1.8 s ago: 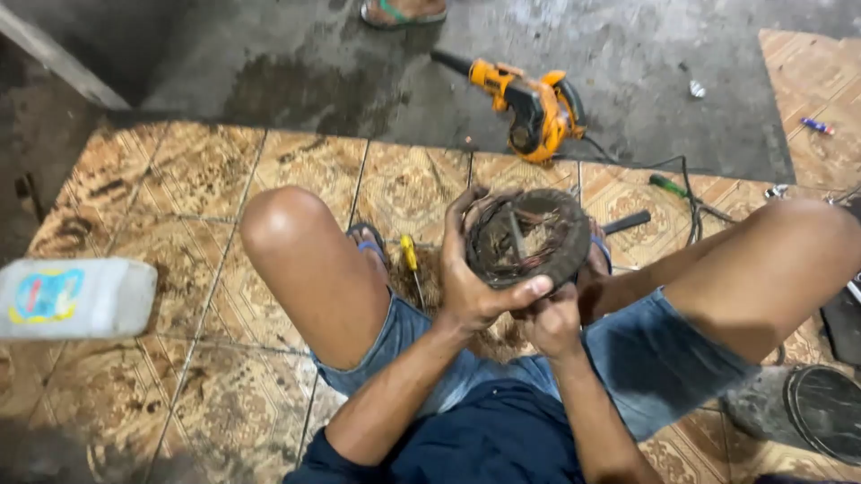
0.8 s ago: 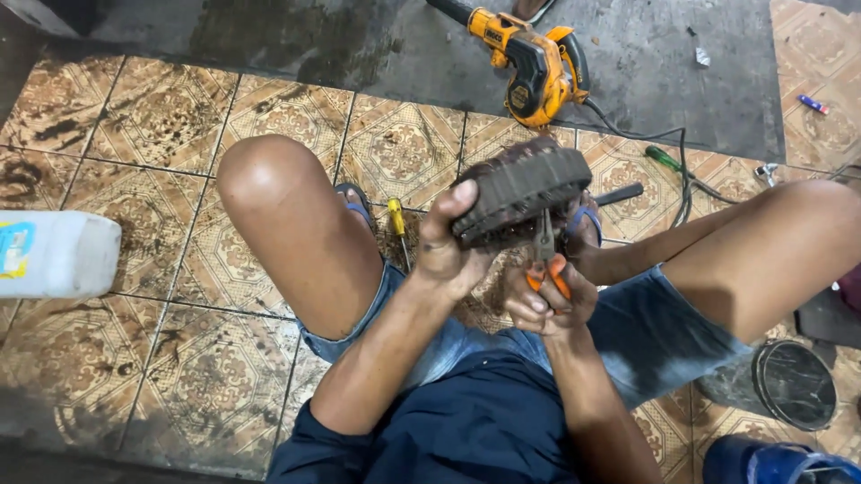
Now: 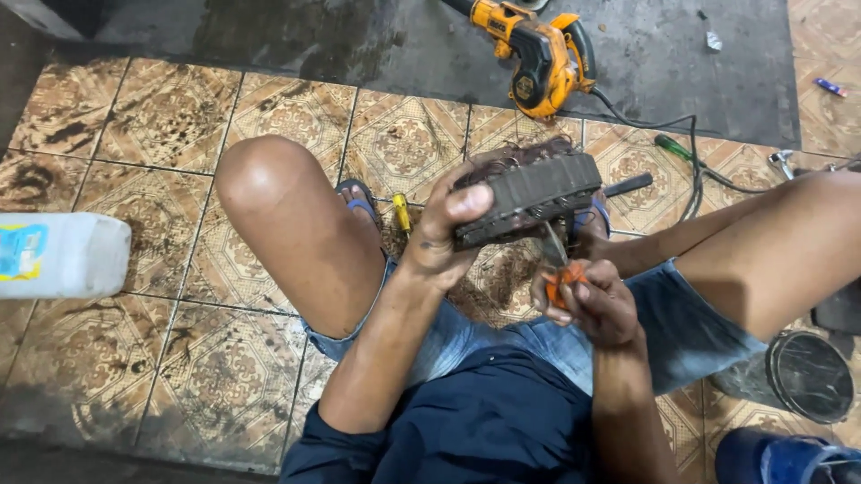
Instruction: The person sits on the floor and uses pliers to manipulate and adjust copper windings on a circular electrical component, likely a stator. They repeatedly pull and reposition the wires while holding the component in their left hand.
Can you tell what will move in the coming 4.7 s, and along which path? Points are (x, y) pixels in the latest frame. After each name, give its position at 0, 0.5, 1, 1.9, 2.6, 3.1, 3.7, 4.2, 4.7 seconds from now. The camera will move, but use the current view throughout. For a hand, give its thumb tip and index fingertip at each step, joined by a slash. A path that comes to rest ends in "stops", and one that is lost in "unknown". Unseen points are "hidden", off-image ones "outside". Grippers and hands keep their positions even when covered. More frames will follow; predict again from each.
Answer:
round stator with copper windings: (526, 195) (506, 164) (499, 164) (498, 161) (462, 166) (491, 205) (500, 196) (511, 203) (452, 154)
orange-handled needle-nose pliers: (562, 269) (557, 241) (562, 241) (600, 245) (558, 310) (574, 288) (596, 283) (551, 365) (691, 337)
left hand: (484, 192)/(508, 154) (463, 168)/(483, 139) (465, 157)/(490, 151) (459, 149)/(501, 117) (418, 175)/(457, 137) (438, 231)/(473, 135) (439, 220)/(485, 132) (485, 234)/(468, 129) (387, 166)/(446, 121)
right hand: (571, 290)/(584, 322) (573, 258)/(575, 286) (549, 266)/(562, 260) (625, 257)/(629, 301) (564, 331)/(554, 349) (584, 308)/(551, 293) (620, 297)/(600, 310) (555, 389)/(543, 389) (693, 330)/(660, 351)

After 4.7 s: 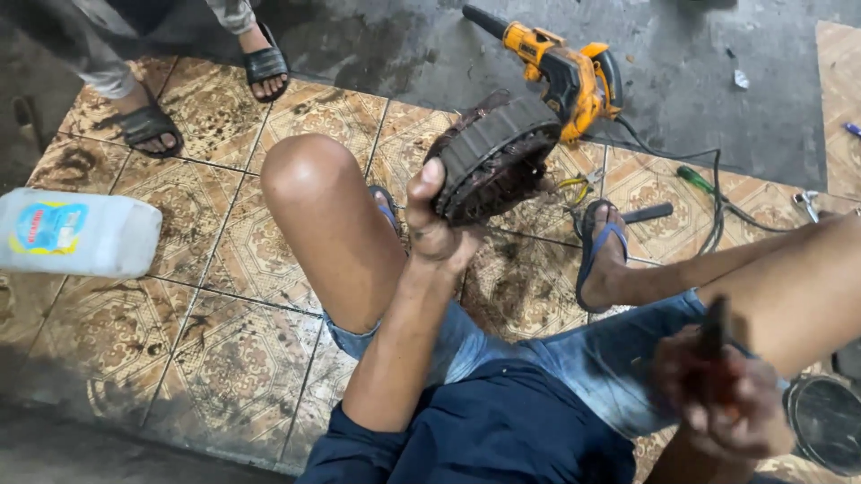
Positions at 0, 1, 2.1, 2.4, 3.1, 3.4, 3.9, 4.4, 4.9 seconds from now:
round stator with copper windings: (494, 161) (530, 201) (519, 200) (523, 204) (538, 202) (535, 202) (510, 180) (520, 200) (537, 204)
orange-handled needle-nose pliers: (713, 360) (579, 270) (598, 299) (586, 280) (571, 274) (543, 287) (648, 343) (571, 284) (571, 277)
left hand: (432, 168)/(489, 130) (480, 221)/(518, 140) (466, 218)/(508, 140) (469, 221)/(519, 136) (496, 212)/(525, 156) (502, 210)/(522, 155) (464, 187)/(496, 136) (471, 209)/(507, 140) (503, 214)/(527, 155)
right hand: (716, 354)/(680, 372) (583, 278)/(576, 307) (614, 312)/(592, 336) (599, 295)/(619, 337) (586, 289)/(569, 281) (539, 304)/(555, 339) (667, 364)/(626, 361) (595, 293)/(584, 325) (582, 288)/(597, 332)

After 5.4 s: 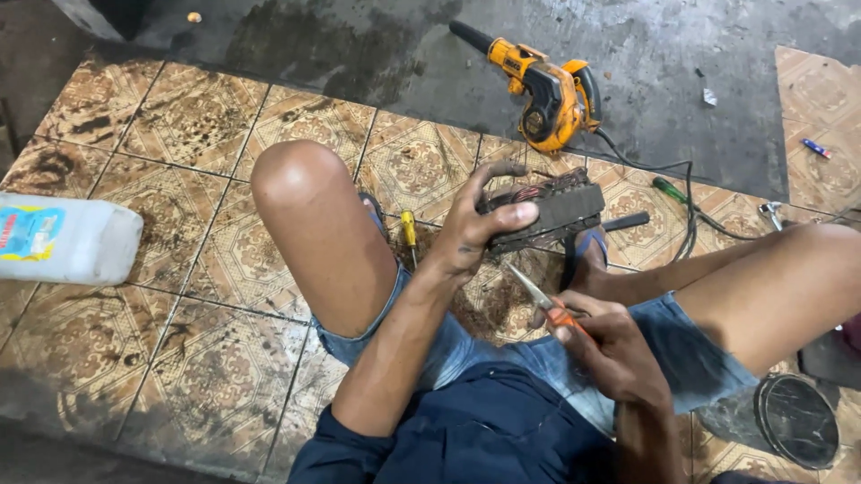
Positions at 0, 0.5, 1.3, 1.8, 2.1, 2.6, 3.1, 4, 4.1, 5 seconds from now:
round stator with copper windings: (542, 211) (533, 206) (533, 217) (525, 205) (524, 212) (532, 209) (518, 215) (513, 182) (509, 183) (518, 206)
orange-handled needle-nose pliers: (553, 309) (585, 312) (564, 325) (563, 311) (545, 317) (546, 298) (577, 305) (600, 296) (616, 319) (582, 309)
left hand: (525, 212)/(525, 170) (488, 194)/(522, 173) (490, 211)/(527, 173) (488, 202)/(513, 170) (483, 212)/(516, 162) (484, 208)/(524, 165) (469, 216)/(521, 154) (475, 171)/(514, 147) (472, 175)/(512, 149) (474, 205)/(506, 158)
right hand: (556, 327)/(559, 345) (613, 335)/(593, 354) (580, 353)/(551, 348) (588, 318)/(589, 364) (568, 323)/(587, 365) (571, 310)/(553, 320) (580, 342)/(589, 312) (634, 300)/(606, 345) (677, 400)/(645, 333) (621, 322)/(579, 325)

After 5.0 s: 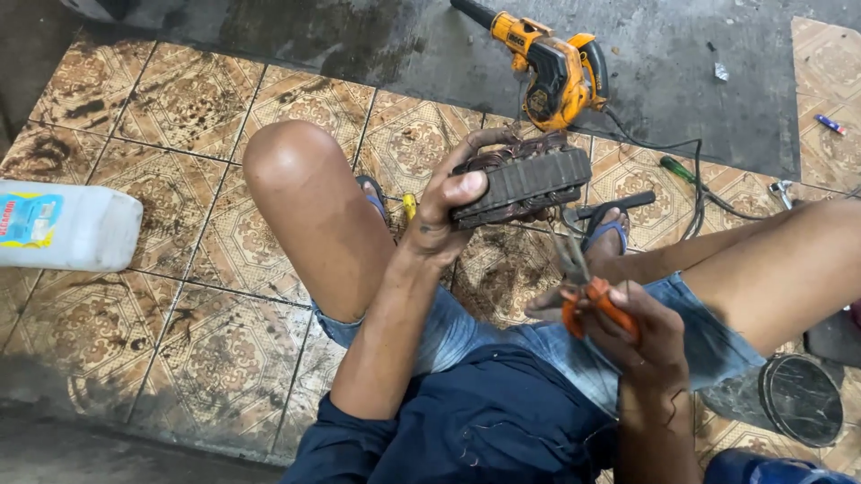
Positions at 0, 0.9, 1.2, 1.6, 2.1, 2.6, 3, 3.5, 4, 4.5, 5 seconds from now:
round stator with copper windings: (521, 183) (508, 167) (516, 176) (514, 182) (529, 192) (519, 159) (510, 170) (517, 177) (534, 194) (539, 200) (547, 206)
orange-handled needle-nose pliers: (585, 289) (575, 312) (574, 285) (564, 278) (562, 267) (551, 314) (568, 291) (562, 268) (558, 267) (553, 267) (551, 267)
left hand: (475, 182)/(508, 133) (455, 152)/(500, 122) (469, 180)/(505, 119) (467, 194)/(497, 127) (483, 193)/(507, 126) (482, 160)/(501, 123) (463, 176)/(489, 122) (472, 181)/(496, 128) (520, 194)/(517, 140) (523, 199)/(521, 144) (540, 211)/(536, 141)
right hand: (626, 302)/(582, 305) (594, 330)/(582, 357) (596, 296)/(578, 326) (586, 283)/(592, 325) (573, 265)/(578, 308) (571, 332)/(565, 361) (582, 331)/(598, 299) (555, 308)/(562, 287) (543, 286)/(542, 282) (550, 266)/(539, 286) (560, 263)/(556, 304)

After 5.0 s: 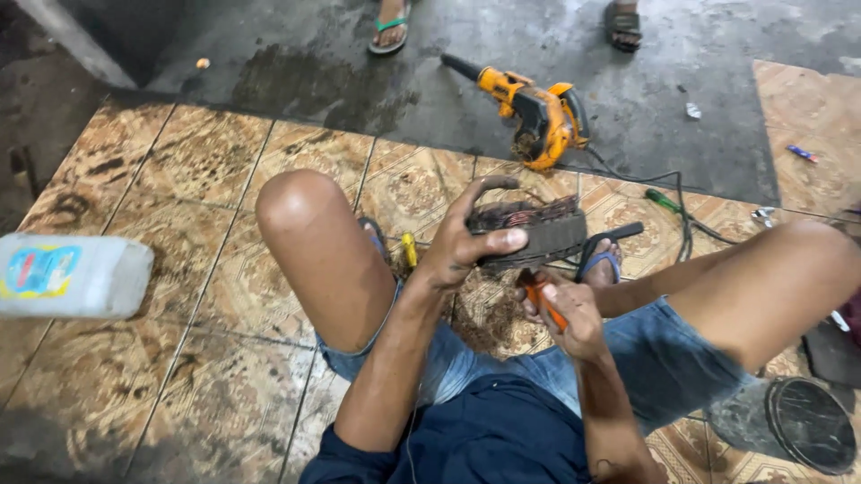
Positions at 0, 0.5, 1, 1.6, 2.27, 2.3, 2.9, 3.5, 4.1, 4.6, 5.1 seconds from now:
round stator with copper windings: (529, 234) (527, 240) (530, 244) (516, 226) (525, 229) (524, 228) (517, 231) (523, 245) (504, 218) stops
orange-handled needle-nose pliers: (540, 292) (534, 294) (541, 297) (528, 288) (527, 291) (522, 291) (539, 314) (541, 292) (562, 310) (545, 293) (540, 295)
left hand: (521, 238)/(516, 178) (515, 242)/(516, 185) (510, 243)/(519, 186) (492, 216)/(511, 185) (503, 226)/(514, 186) (501, 221)/(511, 186) (488, 228)/(508, 185) (496, 239)/(517, 187) (475, 222)/(487, 176) (468, 227)/(486, 174) (468, 224)/(485, 169)
right hand: (548, 287)/(547, 327) (548, 288)/(536, 321) (550, 285)/(531, 304) (531, 297)/(524, 338) (534, 295)/(509, 301) (526, 298)/(505, 308) (538, 315)/(529, 336) (556, 279)/(540, 288) (581, 325)/(541, 323) (571, 298)/(538, 304) (575, 296)/(544, 307)

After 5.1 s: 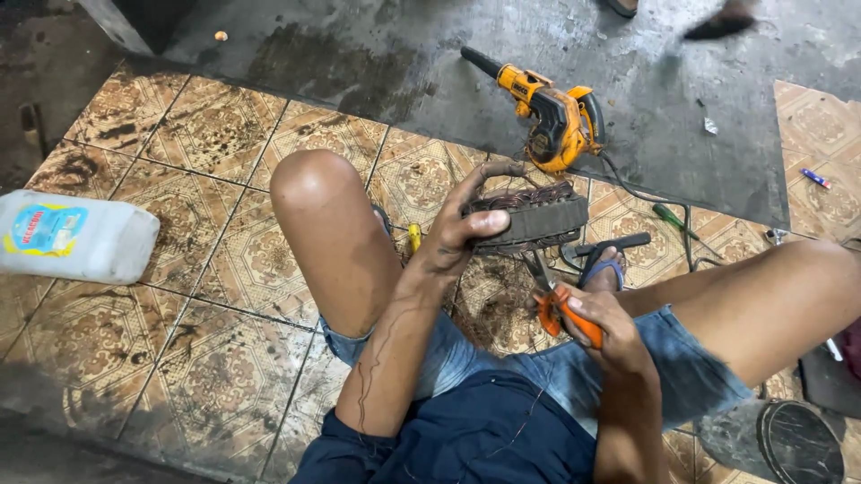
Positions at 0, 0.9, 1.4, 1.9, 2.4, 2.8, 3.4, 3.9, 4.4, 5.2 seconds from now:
round stator with copper windings: (526, 219) (539, 216) (546, 226) (520, 202) (523, 208) (528, 215) (532, 217) (537, 226) (493, 171) (440, 163)
orange-handled needle-nose pliers: (554, 296) (559, 291) (539, 289) (594, 330) (544, 296) (546, 300) (555, 299) (561, 294) (599, 377) (761, 160)
left hand: (495, 218)/(513, 164) (510, 214)/(536, 170) (523, 220)/(543, 178) (475, 205)/(513, 159) (480, 207)/(518, 153) (482, 216)/(519, 156) (492, 226)/(524, 162) (512, 235)/(531, 168) (452, 168)/(495, 135) (402, 166)/(424, 127)
right hand: (590, 300)/(557, 308) (570, 291)/(543, 313) (532, 299)/(530, 321) (610, 338)/(592, 341) (560, 297)/(550, 333) (568, 300)/(551, 326) (570, 298)/(554, 323) (566, 294)/(554, 329) (602, 392)/(581, 405) (753, 158)/(751, 165)

